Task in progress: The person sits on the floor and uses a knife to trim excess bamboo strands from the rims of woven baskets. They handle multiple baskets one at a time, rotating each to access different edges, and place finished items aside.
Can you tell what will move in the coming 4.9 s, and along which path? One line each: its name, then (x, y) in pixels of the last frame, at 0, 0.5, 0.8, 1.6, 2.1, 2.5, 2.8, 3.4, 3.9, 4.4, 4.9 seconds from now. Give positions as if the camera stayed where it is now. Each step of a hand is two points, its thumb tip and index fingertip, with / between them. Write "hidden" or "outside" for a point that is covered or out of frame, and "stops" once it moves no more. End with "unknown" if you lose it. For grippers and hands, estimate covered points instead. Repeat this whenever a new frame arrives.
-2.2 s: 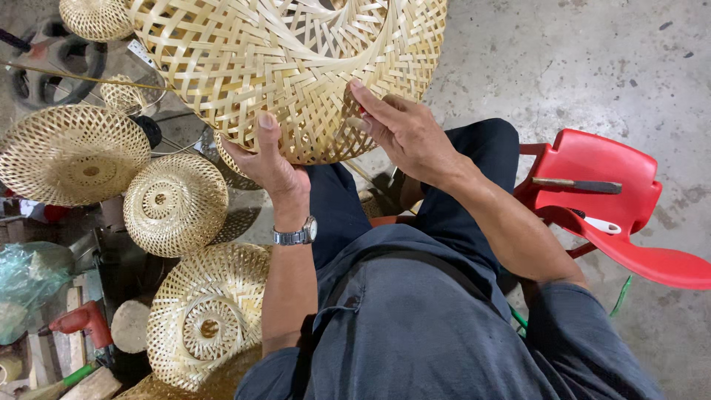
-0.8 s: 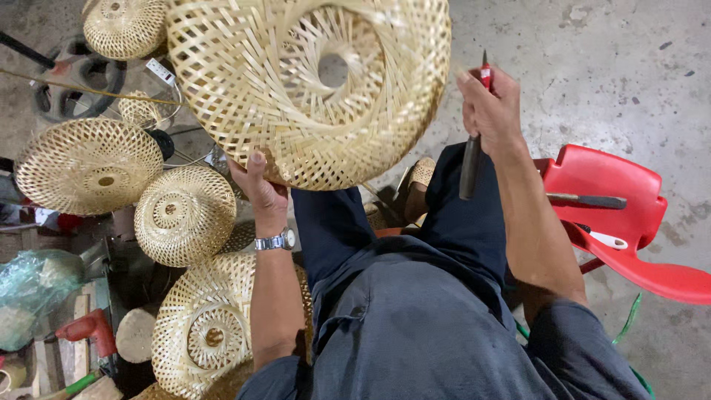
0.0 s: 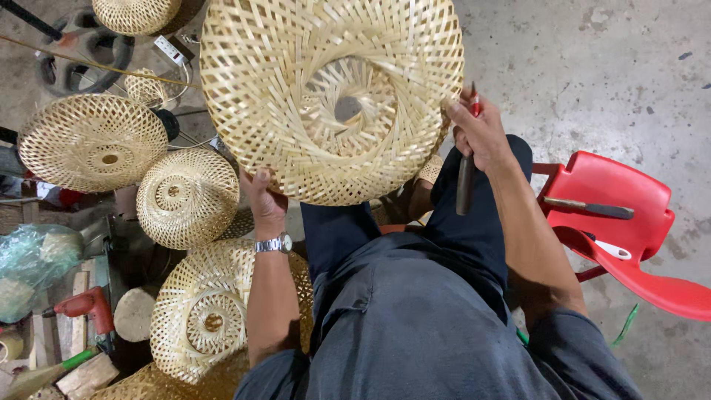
woven bamboo basket: (331, 94) (323, 96) (330, 98) (329, 117) (345, 119) (348, 115) (294, 88) (284, 81) (270, 75) (247, 68) (260, 75)
knife with red band: (469, 149) (460, 154) (487, 146) (468, 72) (479, 78) (481, 107) (484, 146) (499, 93) (496, 78) (507, 66) (509, 76)
left hand: (266, 172)/(252, 139) (260, 195)/(247, 153) (274, 198)/(253, 159) (226, 161)/(207, 135) (350, 179)/(308, 149) (376, 170)/(301, 125) (355, 155)/(263, 106) (335, 171)/(248, 105) (339, 179)/(257, 116) (343, 179)/(260, 124) (339, 185)/(260, 124)
right hand: (451, 104)/(452, 93) (439, 120)/(442, 111) (480, 75)/(467, 69) (421, 75)/(414, 48) (425, 71)/(429, 63) (431, 70)/(430, 74) (470, 72)/(449, 63) (433, 96)/(445, 24) (413, 84)/(412, 3) (415, 66)/outside (408, 78)/(388, 27)

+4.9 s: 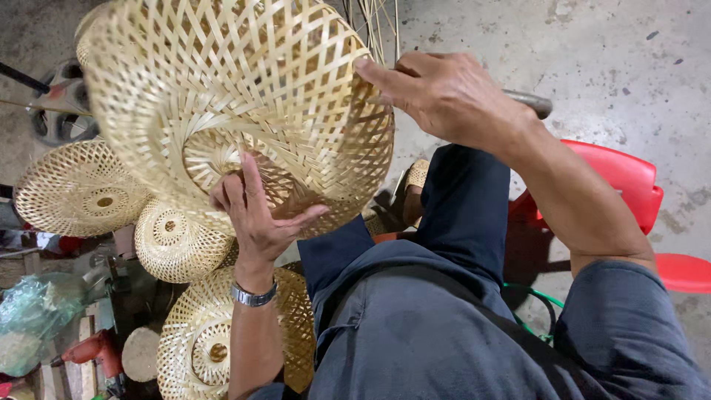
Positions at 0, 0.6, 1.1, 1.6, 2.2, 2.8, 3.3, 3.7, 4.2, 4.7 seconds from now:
woven bamboo basket: (241, 111) (239, 112) (253, 124) (235, 122) (232, 127) (262, 139) (249, 134) (248, 137) (254, 125) (246, 129)
knife with red band: (478, 94) (469, 87) (457, 104) (445, 120) (447, 122) (452, 132) (431, 133) (416, 150) (413, 89) (404, 90)
left hand: (328, 209)/(245, 157) (329, 211)/(248, 158) (326, 211)/(239, 152) (324, 203)/(244, 151) (328, 207)/(250, 147) (330, 210)/(249, 148) (330, 210)/(255, 151) (322, 208)/(242, 157) (330, 226)/(251, 173) (328, 221)/(265, 175)
right hand: (383, 103)/(358, 58) (395, 100)/(373, 39) (413, 76)/(406, 38) (373, 135)/(357, 71) (358, 136)/(335, 91) (377, 126)/(360, 88) (371, 133)/(339, 111) (389, 147)/(382, 114) (366, 96)/(356, 65) (361, 111)/(354, 68)

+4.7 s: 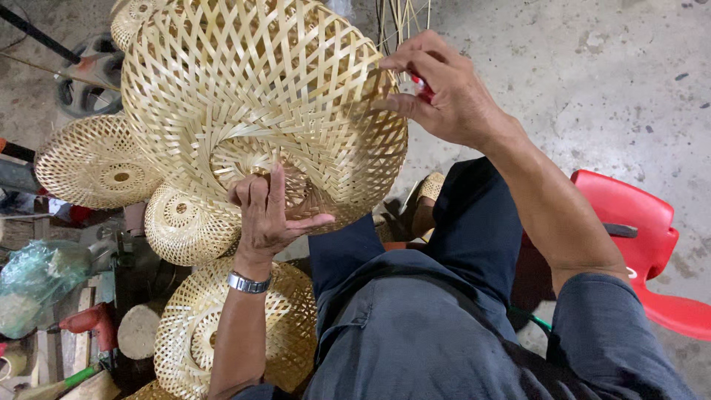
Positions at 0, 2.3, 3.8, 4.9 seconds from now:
woven bamboo basket: (264, 114) (66, 386) (112, 330) (112, 330)
woven bamboo basket: (191, 224) (191, 224) (188, 241) (188, 242)
knife with red band: (431, 96) (450, 222) hidden hidden
left hand: (334, 217)/(278, 163) (108, 329)/(41, 354) (214, 230)/(186, 232) (232, 248)/(198, 226)
right hand: (385, 111)/(384, 67) (426, 193)/(422, 200) (423, 239)/(425, 243) (414, 245)/(417, 250)

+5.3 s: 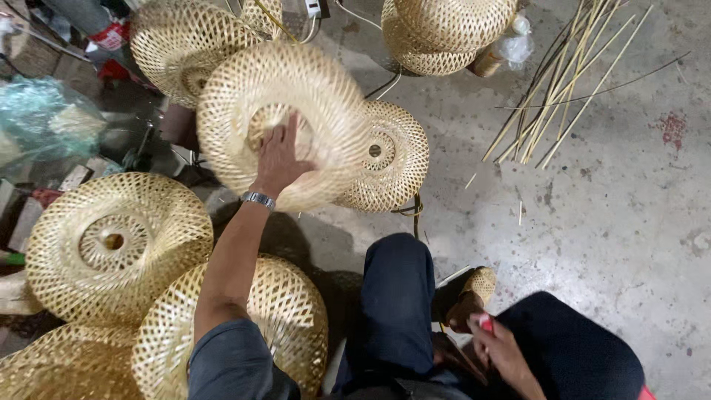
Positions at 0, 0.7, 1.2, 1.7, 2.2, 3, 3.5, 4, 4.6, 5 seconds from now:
woven bamboo basket: (283, 126) (567, 237) (703, 332) (666, 381) (603, 349) (640, 354) (672, 381) outside (662, 351) outside
knife with red band: (484, 333) (528, 332) (637, 347) (638, 356) (612, 337) (587, 364) (578, 360) (550, 382) (546, 374) (630, 368)
left hand: (318, 169)/(290, 111) (459, 234)/(467, 188) (427, 219)/(418, 171) (436, 225)/(430, 173) (445, 229)/(427, 170) (411, 269)/(405, 210) (514, 361)/(496, 282) (539, 228)/(559, 205) (477, 230)/(496, 196) (451, 330)/(437, 224)
right hand: (474, 324)/(469, 327) (596, 284)/(549, 266) (667, 323)/(638, 299) (677, 330)/(648, 310) (655, 294)/(643, 309) (612, 346)/(595, 308) (588, 347)/(590, 307) (600, 349)/(558, 326) (621, 340)/(575, 313) (677, 362)/(645, 333)

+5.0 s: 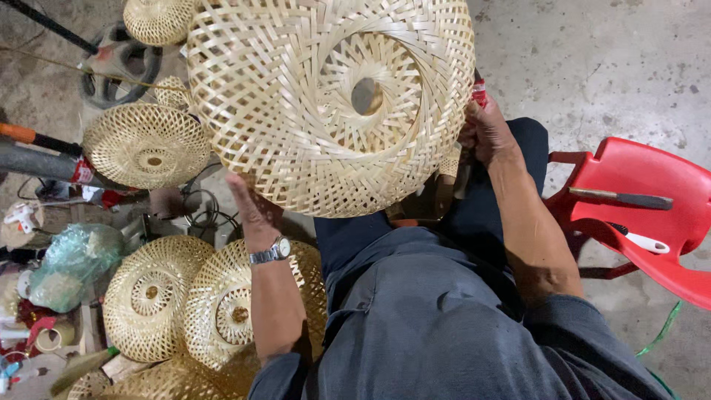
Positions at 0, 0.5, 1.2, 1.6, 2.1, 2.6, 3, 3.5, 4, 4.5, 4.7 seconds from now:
woven bamboo basket: (331, 98) (336, 97) (337, 103) (330, 104) (327, 101) (329, 92) (324, 100) (344, 111) (341, 105) (363, 97) (370, 100)
knife with red band: (469, 136) (473, 134) (478, 126) (474, 128) (474, 136) (475, 131) (484, 121) (475, 114) (475, 114) (468, 143) (468, 139)
left hand: (231, 183)/(248, 145) (246, 175)/(256, 139) (237, 172)/(261, 141) (243, 177)/(258, 144) (258, 203)/(258, 158) (264, 201)/(254, 159) (238, 177)/(254, 156) (230, 167)/(250, 142) (239, 153)/(256, 131) (310, 195)/(274, 132) (327, 196)/(280, 134)
right hand: (471, 103)/(466, 105) (463, 106)/(462, 103) (462, 86)/(454, 64) (450, 92)/(451, 91) (448, 121)/(448, 96) (446, 124)/(452, 88) (458, 96)/(451, 68) (454, 61)/(448, 76) (469, 56)/(472, 81) (471, 96)/(474, 115) (474, 101)/(475, 118)

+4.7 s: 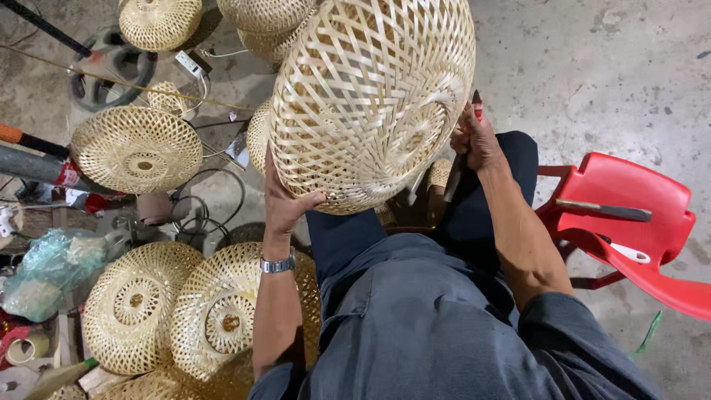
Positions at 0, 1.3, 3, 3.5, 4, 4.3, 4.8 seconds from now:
woven bamboo basket: (372, 102) (387, 119) (165, 245) (127, 362) (147, 334) stops
knife with red band: (463, 144) (450, 156) (461, 245) (468, 235) (507, 209) (517, 213) (543, 224)
left hand: (326, 197)/(280, 133) (323, 148)/(331, 137) (193, 209)/(143, 212) (176, 335)/(139, 355) (264, 214)/(246, 202) (318, 198)/(303, 187) (323, 198)/(301, 178)
right hand: (471, 108)/(471, 124) (463, 114)/(443, 123) (441, 217)/(435, 225) (447, 214)/(442, 220) (482, 187)/(476, 187) (500, 197)/(488, 197) (536, 217)/(514, 211)

